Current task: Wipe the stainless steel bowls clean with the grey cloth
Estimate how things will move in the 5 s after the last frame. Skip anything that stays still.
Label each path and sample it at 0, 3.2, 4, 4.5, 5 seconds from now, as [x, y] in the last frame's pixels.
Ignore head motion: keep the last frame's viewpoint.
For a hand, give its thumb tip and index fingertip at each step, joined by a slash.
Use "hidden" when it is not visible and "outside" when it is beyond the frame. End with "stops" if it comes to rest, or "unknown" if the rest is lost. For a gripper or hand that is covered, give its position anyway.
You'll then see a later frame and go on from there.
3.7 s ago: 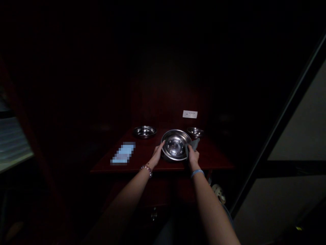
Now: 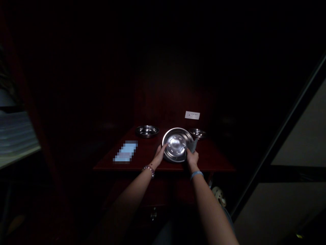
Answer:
grey cloth: [193, 146] [195, 143] [167, 151] [174, 147] [183, 144]
right hand: [187, 149]/[187, 149] [193, 144]/[194, 140] [167, 156]/[165, 150] [168, 156]/[165, 146] [177, 152]/[178, 143]

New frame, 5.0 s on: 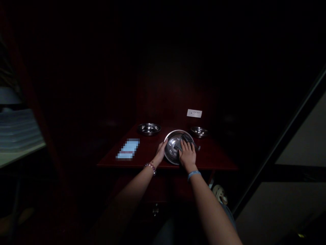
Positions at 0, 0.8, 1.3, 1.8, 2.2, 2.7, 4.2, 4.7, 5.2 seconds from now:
stainless steel bowl: [178, 146] [172, 140] [170, 140] [171, 142] [171, 140] [172, 138] [173, 146] [174, 153] [174, 151]
grey cloth: [185, 142] [170, 150] [178, 149] [183, 150] [172, 150] hidden [198, 153] stops
left hand: [167, 140]/[170, 142] [160, 137]/[163, 137] [159, 137]/[162, 137] [161, 138]/[164, 138] [160, 137]/[163, 137] [159, 137]/[164, 139] [164, 144]/[162, 142] [162, 145]/[157, 142] [165, 148]/[158, 143]
right hand: [179, 150]/[180, 140] [166, 155]/[164, 151] [171, 155]/[170, 153] [172, 156]/[173, 151] [166, 153]/[163, 153] unknown

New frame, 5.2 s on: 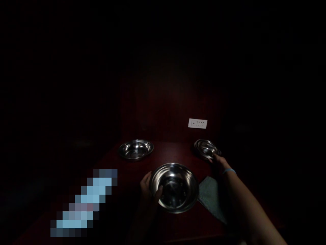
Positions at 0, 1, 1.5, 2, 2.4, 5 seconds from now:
stainless steel bowl: [174, 186] [177, 191] [178, 193] [177, 196] [177, 196] hidden
stainless steel bowl: [206, 149] hidden hidden [177, 187] [178, 186] [211, 153]
left hand: [159, 184]/[149, 173] [152, 176]/[155, 170] [155, 179]/[156, 170] stops

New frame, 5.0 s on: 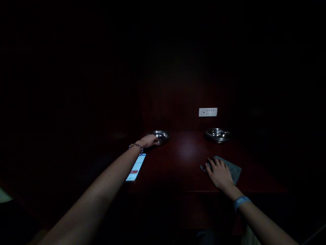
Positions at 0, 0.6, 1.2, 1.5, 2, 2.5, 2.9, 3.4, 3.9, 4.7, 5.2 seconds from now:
grey cloth: [228, 170] [228, 170] [228, 170] [228, 170] [228, 170] [228, 170] [219, 174] [208, 150] [202, 163] [194, 170] [202, 168]
stainless steel bowl: [159, 136] [159, 136] [159, 136] [157, 129] [184, 149] [180, 159] [183, 160] [183, 159] [183, 158] [179, 157] [188, 150]
right hand: [207, 166]/[208, 159] [207, 166]/[208, 160] [207, 166]/[209, 159] [207, 166]/[209, 159] [207, 166]/[209, 159] [210, 167]/[219, 160] [209, 173]/[210, 165] [214, 140]/[206, 144] [203, 156]/[217, 151] [192, 162]/[195, 161] [196, 158]/[195, 160]

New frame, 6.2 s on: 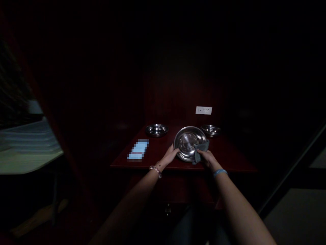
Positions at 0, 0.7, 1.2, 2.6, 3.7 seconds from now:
grey cloth: [200, 150] [193, 150] stops
left hand: [180, 151]/[182, 144] [183, 148]/[182, 142] [181, 150]/[183, 145] [180, 148]/[177, 138] [180, 149]/[179, 140]
right hand: [195, 150]/[196, 150] [189, 149]/[190, 148] stops

